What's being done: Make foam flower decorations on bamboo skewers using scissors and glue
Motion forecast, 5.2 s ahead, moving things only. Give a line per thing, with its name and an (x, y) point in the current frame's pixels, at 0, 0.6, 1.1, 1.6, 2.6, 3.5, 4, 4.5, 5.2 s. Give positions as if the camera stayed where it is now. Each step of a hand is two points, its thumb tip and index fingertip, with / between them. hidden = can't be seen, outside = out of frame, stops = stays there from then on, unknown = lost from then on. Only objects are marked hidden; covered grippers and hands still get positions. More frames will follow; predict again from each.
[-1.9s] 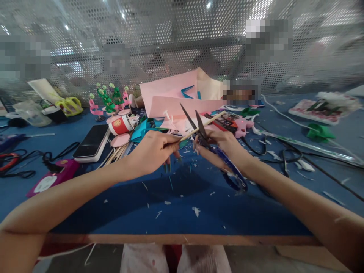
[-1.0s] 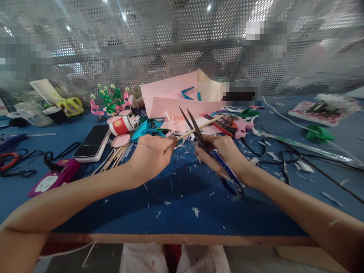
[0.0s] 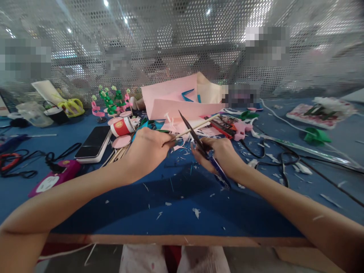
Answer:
bamboo skewer: (179, 136) (173, 133) (175, 135) (177, 135) (178, 137) (176, 133) (185, 143) (178, 135) (184, 145)
left hand: (172, 142)/(172, 145) (171, 137)/(170, 137) (172, 140)/(171, 139) (171, 140)/(172, 143) (173, 143)/(176, 149) (175, 139)/(180, 145) (184, 148)/(193, 156) (171, 141)/(174, 139) (185, 157)/(186, 162)
right hand: (194, 153)/(198, 156) (193, 146)/(196, 157) (200, 149)/(196, 160) (194, 152)/(200, 158) (190, 154)/(205, 158) (196, 149)/(207, 156) (200, 152)/(208, 159) (189, 154)/(204, 161) (202, 153)/(203, 158)

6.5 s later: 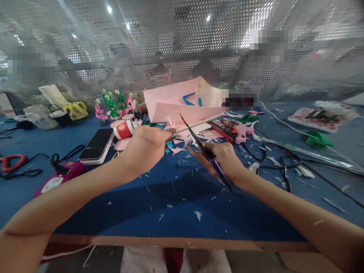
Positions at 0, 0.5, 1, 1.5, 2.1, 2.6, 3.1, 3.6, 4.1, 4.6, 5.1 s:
left hand: (166, 136)/(171, 141) (170, 142)/(174, 146) (163, 137)/(171, 133) (164, 140)/(170, 143) (162, 139)/(173, 137) (163, 141)/(177, 139) (164, 144)/(178, 135) (164, 136)/(175, 129) (164, 137)/(175, 128) (162, 143)/(175, 132) (167, 143)/(176, 132)
right hand: (192, 154)/(206, 162) (190, 157)/(202, 162) (190, 156)/(203, 166) (191, 156)/(205, 163) (191, 157)/(205, 163) (190, 159)/(202, 164) (190, 158)/(202, 162) (192, 154)/(206, 161) (191, 154)/(202, 158) (189, 156)/(197, 160) (190, 154)/(201, 158)

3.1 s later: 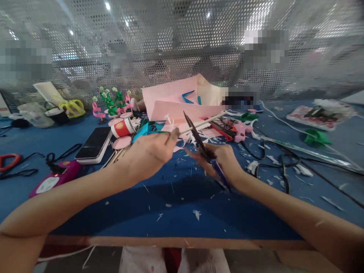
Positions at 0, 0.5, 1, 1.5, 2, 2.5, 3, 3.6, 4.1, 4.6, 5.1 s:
bamboo skewer: (180, 133) (177, 125) (178, 125) (178, 129) (180, 128) (184, 136) (186, 144) (178, 130) (179, 131) (182, 134) (181, 135)
left hand: (163, 142)/(177, 133) (163, 135)/(174, 127) (162, 135)/(174, 127) (160, 142)/(174, 130) (166, 141)/(175, 130) (169, 144)/(178, 133) (173, 147)/(181, 136) (168, 141)/(175, 130) (170, 141)/(176, 130) stops

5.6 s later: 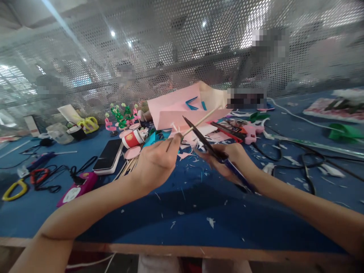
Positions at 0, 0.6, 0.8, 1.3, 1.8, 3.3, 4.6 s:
bamboo skewer: (183, 136) (185, 139) (185, 139) (187, 142) (188, 143) stops
left hand: (173, 146)/(180, 137) (175, 145)/(184, 142) (176, 145)/(183, 144) (173, 148)/(185, 144) (173, 151)/(186, 146) (176, 154)/(184, 144) (184, 151)/(185, 149)
right hand: (197, 157)/(209, 165) (203, 164)/(202, 162) (202, 164)/(202, 161) (198, 165)/(201, 162) (198, 165)/(201, 160) (197, 161)/(206, 163) (197, 162)/(205, 163)

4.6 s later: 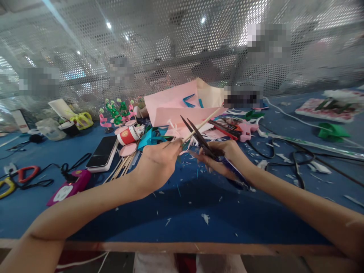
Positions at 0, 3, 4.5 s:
bamboo skewer: (183, 142) (190, 151) (189, 148)

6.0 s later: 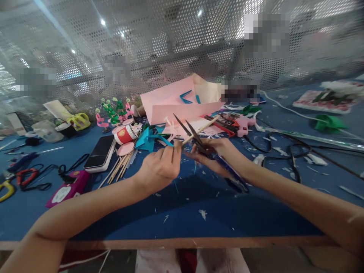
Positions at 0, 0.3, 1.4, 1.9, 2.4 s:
bamboo skewer: (182, 144) (172, 131) (176, 134) (175, 134) (177, 137)
left hand: (171, 146)/(174, 137) (165, 137)/(168, 128) (167, 140)/(174, 129) (169, 139)/(173, 128) (169, 142)/(174, 132)

